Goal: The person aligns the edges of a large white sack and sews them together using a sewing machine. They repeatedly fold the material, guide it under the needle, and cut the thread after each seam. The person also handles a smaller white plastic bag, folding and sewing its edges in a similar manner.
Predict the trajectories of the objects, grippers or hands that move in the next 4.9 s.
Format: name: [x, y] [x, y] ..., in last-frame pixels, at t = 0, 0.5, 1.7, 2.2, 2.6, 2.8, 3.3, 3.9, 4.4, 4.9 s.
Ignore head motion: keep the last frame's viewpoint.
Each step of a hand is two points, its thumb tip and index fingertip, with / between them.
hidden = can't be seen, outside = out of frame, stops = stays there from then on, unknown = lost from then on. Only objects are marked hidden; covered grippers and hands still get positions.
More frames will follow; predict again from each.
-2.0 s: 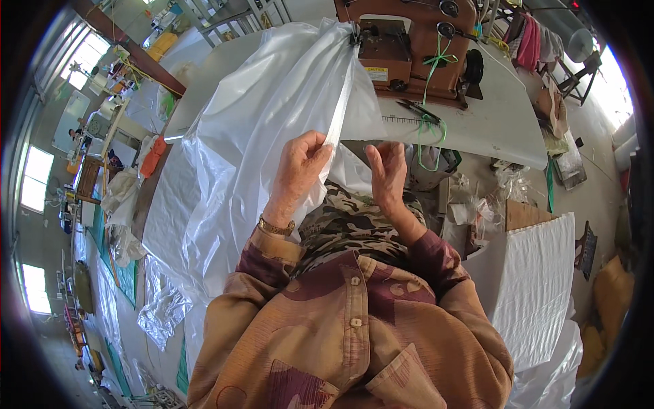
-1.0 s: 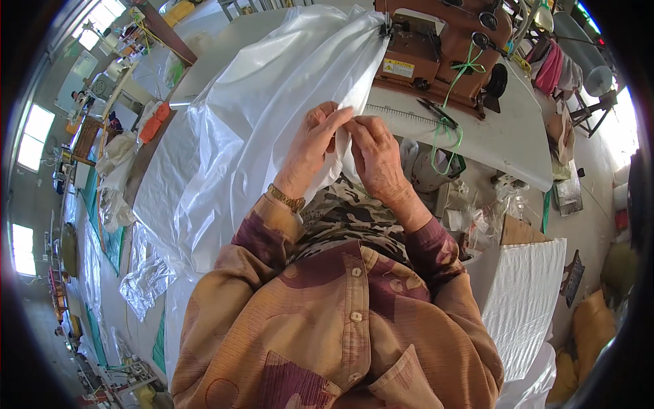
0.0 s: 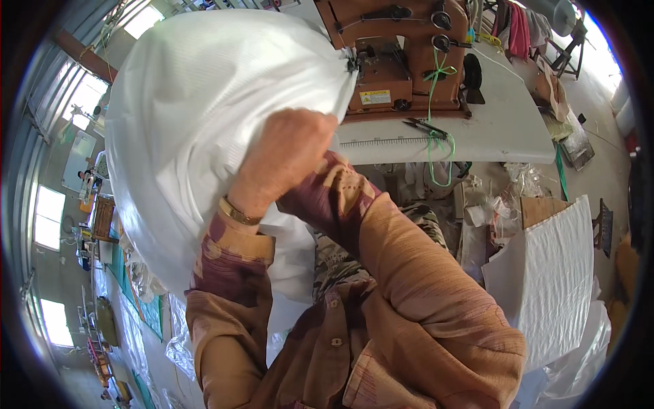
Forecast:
large white woven sack: [215, 123] [252, 142] [281, 188] [285, 190] [287, 194] [288, 195] [282, 200] [279, 205] stops
left hand: [328, 133]/[317, 136] [323, 174]/[319, 176] [370, 184]/[365, 172] [338, 187]/[358, 179] [348, 170]/[366, 166] [351, 171]/[357, 168] [346, 172]/[354, 173] [347, 171]/[353, 175] [344, 169]/[353, 181] [341, 171]/[360, 179]
right hand: [315, 191]/[319, 174] [306, 213]/[301, 206] [373, 157]/[358, 155] [376, 161]/[362, 158] [376, 163]/[361, 159] [374, 162]/[359, 159] [366, 163]/[350, 156] [368, 165]/[352, 161] [374, 164]/[357, 165] [375, 167]/[361, 165]

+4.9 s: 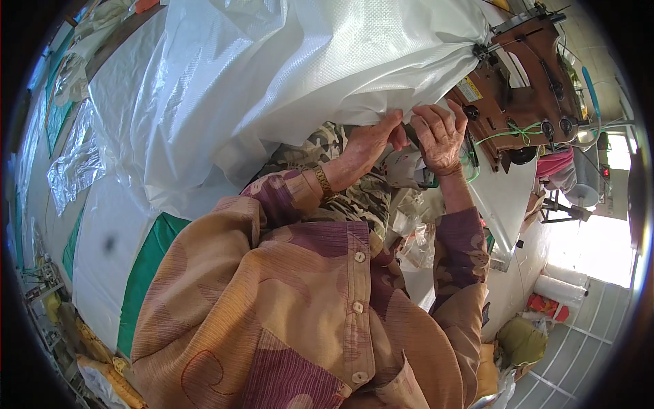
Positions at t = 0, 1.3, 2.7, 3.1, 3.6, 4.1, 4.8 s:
large white woven sack: [296, 77] [298, 65] [325, 24] [320, 21] [331, 16] [359, 9] outside
left hand: [398, 107]/[403, 129] [390, 119]/[401, 134] [409, 119]/[410, 115] [406, 107]/[412, 107] [420, 125]/[430, 122] [431, 102]/[439, 104] [449, 82]/[458, 83]
right hand: [417, 132]/[413, 119] [409, 126]/[406, 110] [464, 73]/[464, 69] [456, 71]/[456, 63] [459, 75]/[471, 67] [457, 77]/[468, 63] [456, 77]/[469, 62]

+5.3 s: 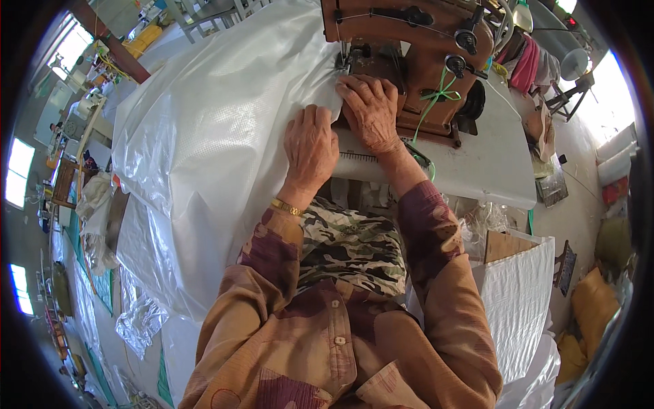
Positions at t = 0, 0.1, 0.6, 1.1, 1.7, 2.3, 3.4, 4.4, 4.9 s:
large white woven sack: [220, 133] [217, 136] [227, 131] [218, 117] [215, 117] [210, 128] [195, 147] [192, 157] [189, 159]
black thread snips on green string: [417, 155] [417, 155] [417, 155] [417, 155] [417, 155] [417, 155] [409, 146] [344, 69] [332, 65]
left hand: [327, 128]/[327, 119] [321, 139]/[323, 129] [325, 156]/[330, 142] [334, 129]/[336, 119] [322, 107]/[322, 101] [312, 81]/[316, 77] [279, 93]/[274, 90] stops
right hand: [345, 103]/[340, 86] [343, 103]/[338, 87] [345, 105]/[339, 90] [346, 106]/[338, 89] [348, 105]/[340, 82] [353, 102]/[343, 83] [413, 160]/[418, 144] [332, 82]/[340, 65] [317, 76]/[325, 67]

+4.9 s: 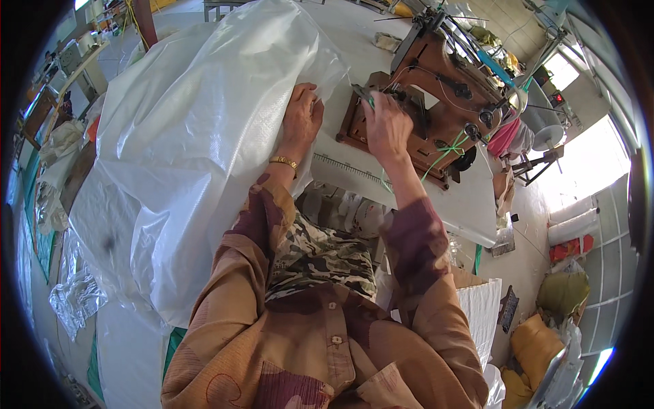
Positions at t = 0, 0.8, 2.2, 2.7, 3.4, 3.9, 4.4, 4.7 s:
large white woven sack: [204, 133] [213, 162] [294, 196] [448, 254] outside hidden hidden hidden
black thread snips on green string: [365, 95] [419, 176] stops
left hand: [318, 101]/[314, 99] [337, 252]/[341, 228] [307, 227]/[308, 212] outside [398, 335]/[407, 322] [347, 305]/[356, 294] [180, 273]/[176, 269] [151, 244]/[142, 239]
right hand: [363, 102]/[372, 97] [293, 118]/[308, 81] [331, 299]/[332, 256] [511, 315]/[535, 300] outside [458, 294]/[468, 281] [239, 176]/[228, 164] [228, 152]/[221, 137]

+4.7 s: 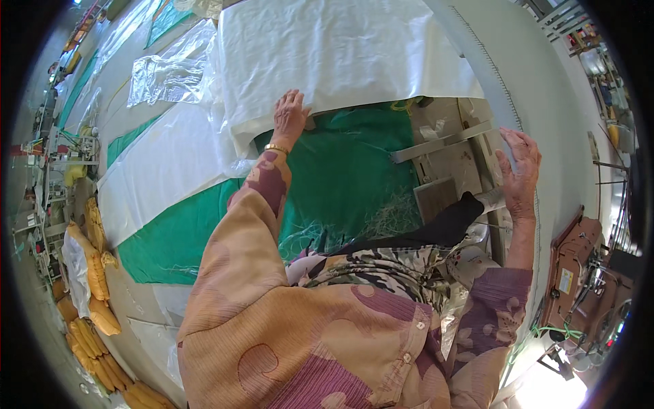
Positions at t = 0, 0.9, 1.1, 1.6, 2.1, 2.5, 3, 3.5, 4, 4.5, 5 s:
large white woven sack: [327, 56] [332, 55] [331, 53] [316, 65] [320, 104] [351, 168] [414, 198] [404, 209] [407, 224] [405, 225] [419, 235]
left hand: [308, 108]/[303, 95] [318, 107]/[313, 105] [301, 73]/[296, 76] [330, 117]/[326, 120] [408, 195]/[398, 190] [368, 299]/[365, 293] [443, 268]/[449, 253] [434, 268]/[433, 258] [428, 284]/[432, 268] [432, 275]/[434, 266] [464, 246]/[461, 246]
right hand: [499, 151]/[505, 130] [507, 146]/[505, 135] [508, 144]/[505, 133] [408, 179]/[408, 163] [445, 142]/[417, 128] [482, 169]/[473, 163] [431, 264]/[429, 267] [432, 273]/[424, 271] [432, 273]/[422, 272] [433, 274]/[426, 268] [469, 262]/[462, 261]

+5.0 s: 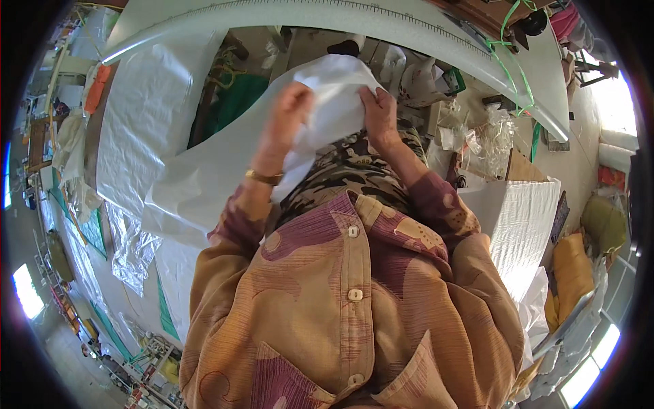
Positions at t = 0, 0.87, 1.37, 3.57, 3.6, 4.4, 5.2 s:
large white woven sack: [245, 148] [147, 62] [305, 8] [289, 65] [290, 63] [322, 61] [226, 156]
right hand: [359, 91]/[358, 97] [393, 142]/[431, 89] [468, 103]/[466, 100] outside outside outside [179, 161]/[153, 158]

